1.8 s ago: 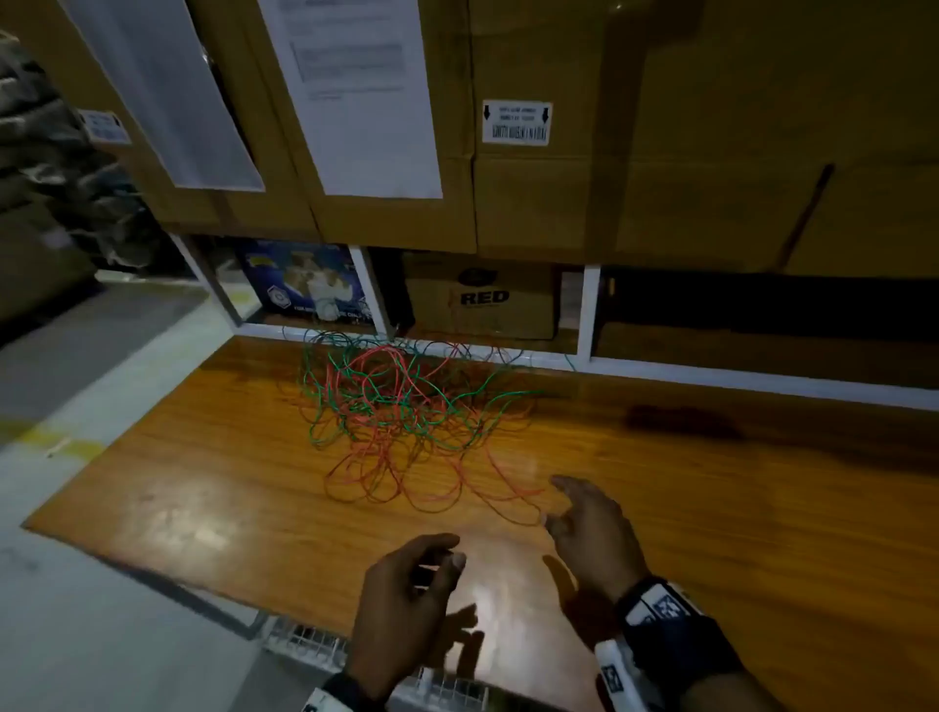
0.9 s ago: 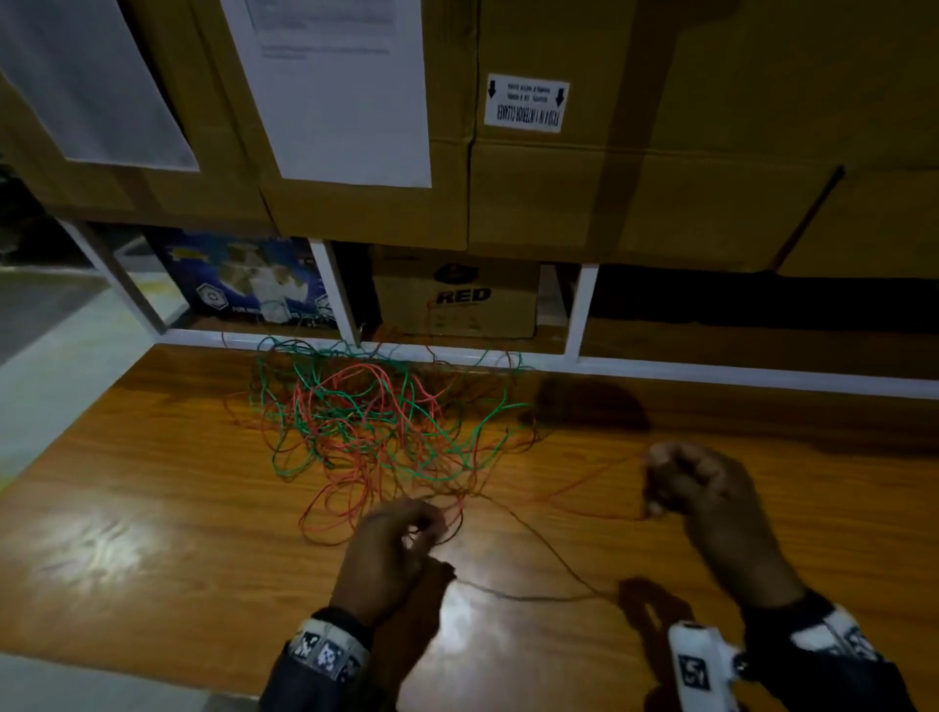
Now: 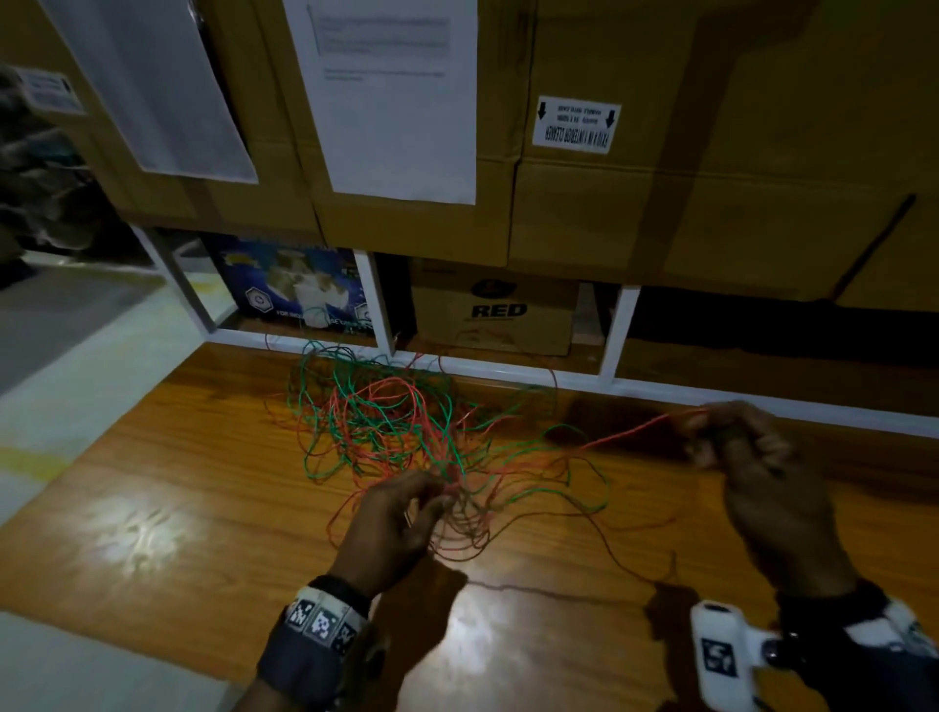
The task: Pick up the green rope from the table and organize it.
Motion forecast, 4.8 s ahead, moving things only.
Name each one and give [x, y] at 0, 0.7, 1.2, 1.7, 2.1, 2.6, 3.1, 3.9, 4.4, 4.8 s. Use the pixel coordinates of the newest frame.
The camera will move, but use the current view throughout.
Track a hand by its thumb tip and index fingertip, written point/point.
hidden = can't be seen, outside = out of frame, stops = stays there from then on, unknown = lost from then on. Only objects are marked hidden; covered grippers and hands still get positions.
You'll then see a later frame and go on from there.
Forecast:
green rope with yellow tip: [387, 426] [387, 426] [409, 422] [409, 414] [563, 338] [567, 458] [612, 407] [555, 415] [605, 429] [542, 444]
tangle of red and green ropes: [403, 443] [416, 454] [405, 446] [402, 444] [395, 435] [395, 435] [412, 454] [420, 452] [431, 461] [438, 453]
left hand: [449, 499]/[454, 501] [493, 573]/[495, 552] [434, 459]/[438, 455] [401, 450]/[403, 442] [540, 370]/[547, 384] [551, 454]/[554, 458] [504, 430]/[493, 448] [539, 428]/[543, 437] [513, 436]/[517, 440] [536, 452]/[543, 452]
right hand: [720, 416]/[684, 430] [542, 558]/[524, 528] [488, 388]/[489, 388] [469, 361]/[469, 368] [652, 277]/[637, 281] [691, 489]/[722, 417] [780, 404]/[746, 394] [601, 417]/[582, 418] [742, 450]/[778, 394] [570, 435]/[558, 437]

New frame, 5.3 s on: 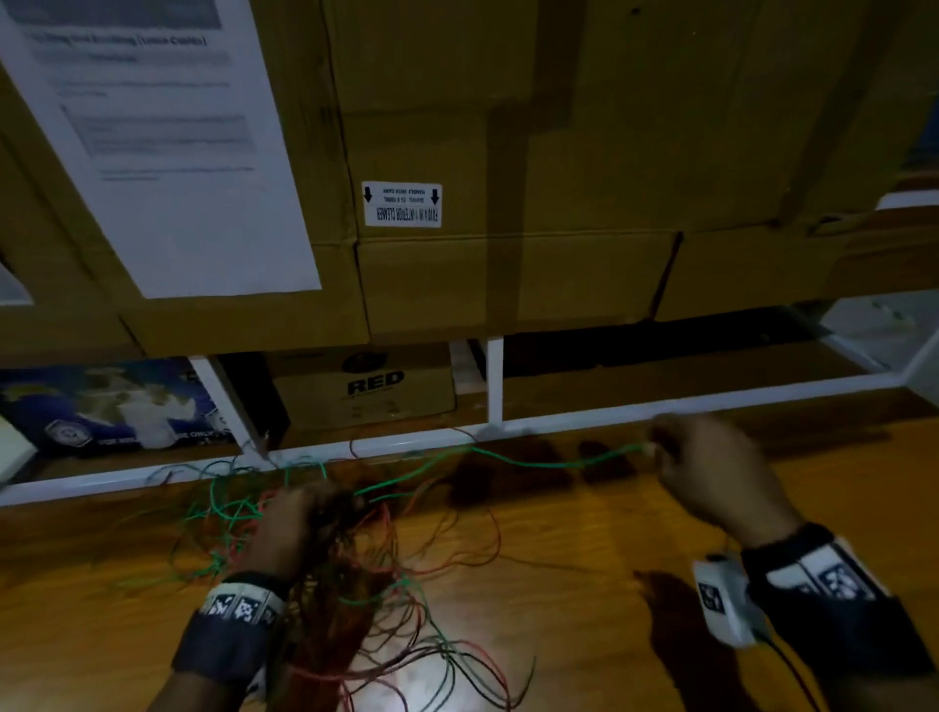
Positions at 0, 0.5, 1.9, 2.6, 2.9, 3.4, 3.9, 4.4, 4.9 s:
green rope with yellow tip: [491, 455] [408, 526] [459, 434] [409, 516] [383, 469] [374, 524] [375, 532] [432, 447] [498, 441]
tangle of red and green ropes: [337, 558] [333, 567] [338, 574] [340, 568] [340, 563] [330, 573] [330, 595] [316, 590] [331, 578]
left hand: [353, 506]/[355, 507] [393, 535]/[408, 527] [343, 521]/[345, 514] [401, 534]/[411, 525] [340, 495]/[334, 494] [327, 542]/[344, 527] [366, 562]/[371, 535] [296, 549]/[289, 532] [327, 557]/[337, 523]
right hand: [649, 444]/[643, 431] [422, 537]/[423, 547] [583, 370]/[567, 382] [421, 527]/[431, 533] [438, 442]/[445, 465] [483, 503]/[484, 465] [393, 530]/[411, 548] [550, 392]/[551, 418] [655, 361]/[648, 380]

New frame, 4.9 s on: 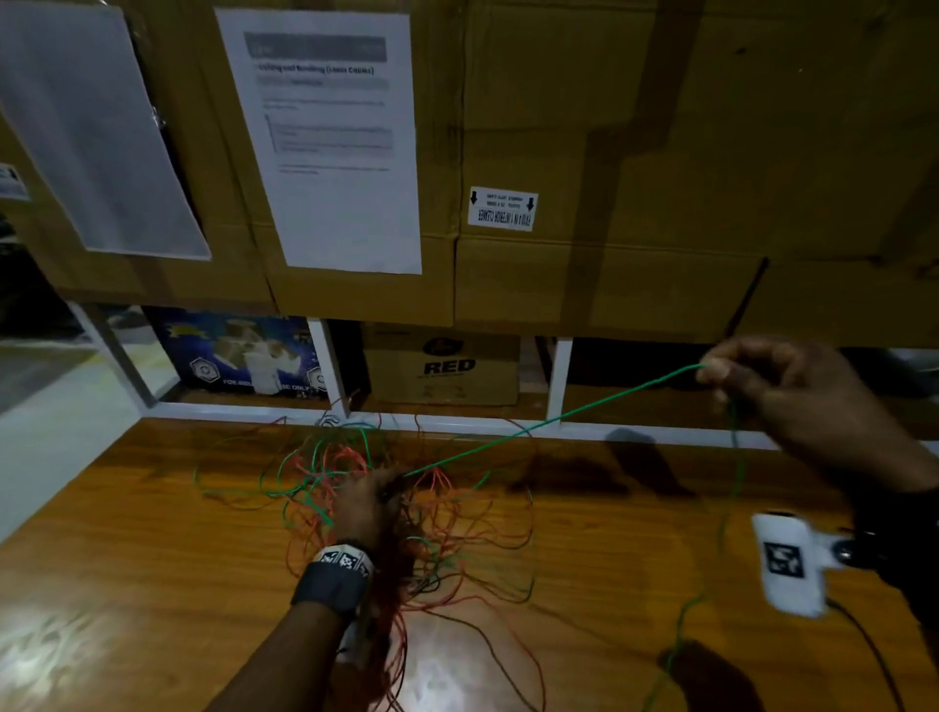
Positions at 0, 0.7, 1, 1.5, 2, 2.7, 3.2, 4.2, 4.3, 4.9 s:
green rope with yellow tip: [555, 420] [421, 505] [450, 441] [551, 415] [396, 480] [632, 345] [586, 412] [510, 511] [530, 521] [725, 678]
tangle of red and green ropes: [393, 517] [384, 525] [398, 519] [383, 515] [370, 514] [350, 523] [332, 520] stops
left hand: [391, 500]/[403, 473] [402, 516]/[414, 497] [387, 500]/[397, 472] [358, 489]/[369, 466] [386, 500]/[390, 484] [307, 507]/[312, 493] [471, 442]/[477, 439] [471, 527]/[478, 527] [482, 538]/[489, 538] [695, 609]/[688, 616]
right hand: [709, 361]/[700, 376] [430, 526]/[445, 553] [476, 423]/[485, 458] [702, 420]/[695, 417] [406, 490]/[404, 486] [724, 309]/[721, 323] [655, 395]/[640, 398] [581, 536]/[571, 559] [600, 584]/[578, 600] outside

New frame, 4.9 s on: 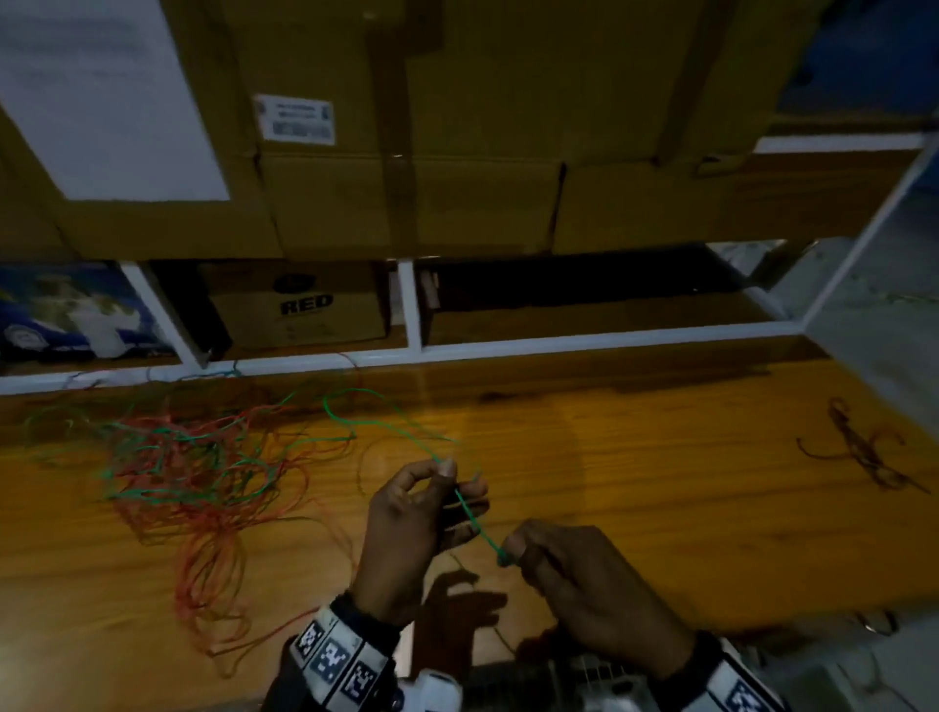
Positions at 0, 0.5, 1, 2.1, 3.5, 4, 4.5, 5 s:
green rope with yellow tip: [469, 511] [580, 483] [540, 398] [476, 401] [484, 408] [482, 379] [500, 375] [522, 366]
left hand: [449, 464]/[454, 473] [558, 462]/[551, 454] [524, 413]/[520, 420] [450, 424]/[450, 442] [446, 368]/[452, 363] [464, 306]/[476, 307] [483, 336]/[497, 338] [482, 428]/[479, 448]
right hand: [511, 540]/[509, 573] [606, 511]/[593, 538] [560, 400]/[532, 415] [543, 354]/[500, 390] [483, 420]/[462, 419] [472, 400]/[454, 433] [501, 323]/[459, 325] [511, 337]/[490, 353]

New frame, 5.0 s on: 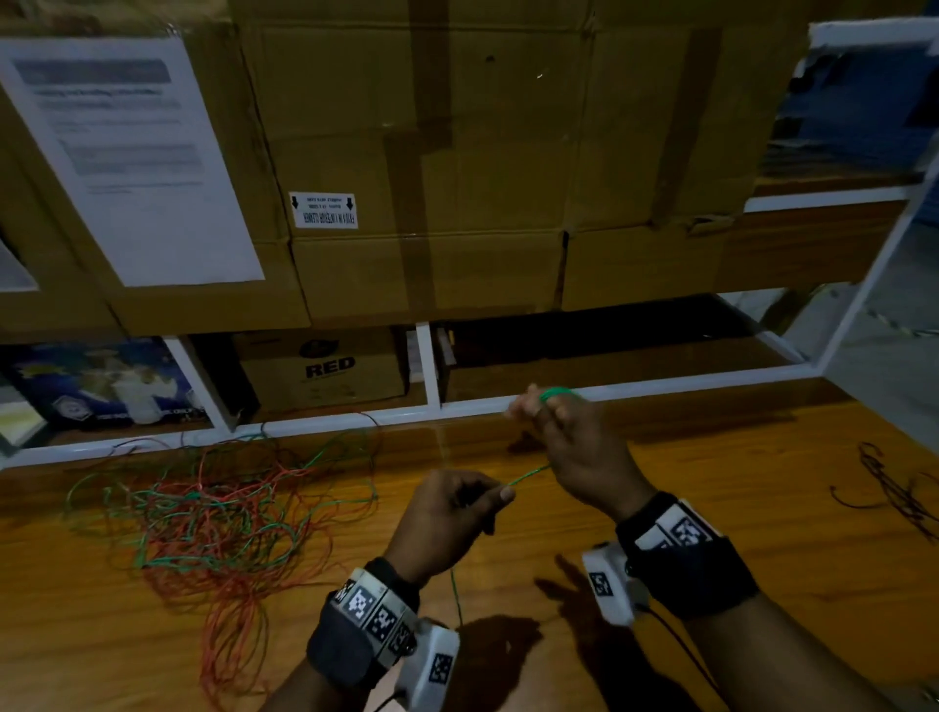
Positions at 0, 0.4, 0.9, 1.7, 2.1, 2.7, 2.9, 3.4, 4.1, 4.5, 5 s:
green rope with yellow tip: [546, 426] [502, 470] [511, 465] [600, 402] [523, 474] [506, 467] [526, 428] [554, 437] [507, 505] [576, 396] [534, 508]
left hand: [509, 487]/[507, 508] [469, 466]/[471, 467] [500, 426]/[496, 418] [502, 514]/[508, 532] [462, 482]/[464, 490] [498, 414]/[511, 429] [531, 464]/[538, 495] [481, 510]/[492, 519] [474, 423]/[487, 423] [533, 507]/[552, 515] [460, 487]/[469, 504]
right hand: [534, 398]/[514, 413] [486, 484]/[483, 525] [506, 475]/[485, 500] [589, 385]/[553, 390] [508, 486]/[503, 520] [501, 472]/[466, 493] [550, 376]/[518, 379] [542, 454]/[522, 466] [503, 474]/[465, 497] [605, 360]/[578, 350] [523, 515]/[518, 556]

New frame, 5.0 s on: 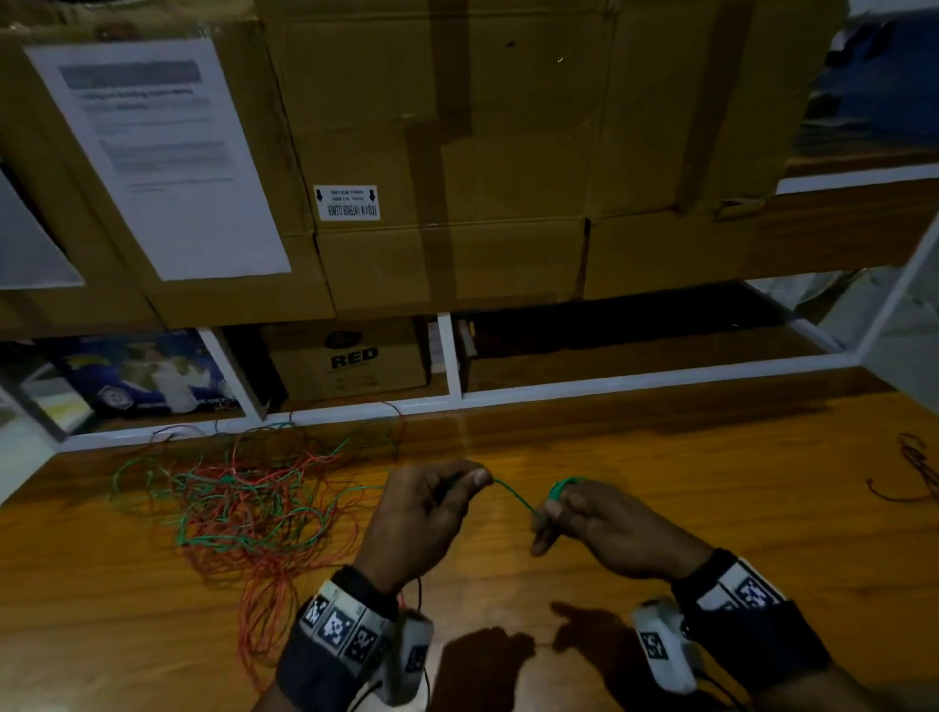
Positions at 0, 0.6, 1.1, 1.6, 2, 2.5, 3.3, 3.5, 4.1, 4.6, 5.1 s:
green rope with yellow tip: [556, 492] [536, 457] [591, 422] [577, 571] [663, 467] [756, 326] [614, 445] [637, 380] [579, 463] [505, 506] [595, 338]
left hand: [482, 470]/[491, 487] [523, 459]/[536, 491] [536, 540]/[552, 558] [532, 507]/[548, 526] [599, 433]/[622, 457] [634, 467]/[643, 483] [564, 385]/[576, 396] [596, 439]/[618, 465] [511, 454]/[519, 471] [494, 411]/[505, 423] [515, 472]/[526, 485]
right hand: [545, 499]/[540, 539] [551, 396]/[522, 411] [581, 432]/[562, 443] [563, 555]/[558, 605] [698, 422]/[688, 451] [727, 342]/[692, 328] [640, 449]/[585, 456] [674, 343]/[627, 338] [564, 481]/[566, 509] [500, 500]/[469, 532] [569, 353]/[543, 357]

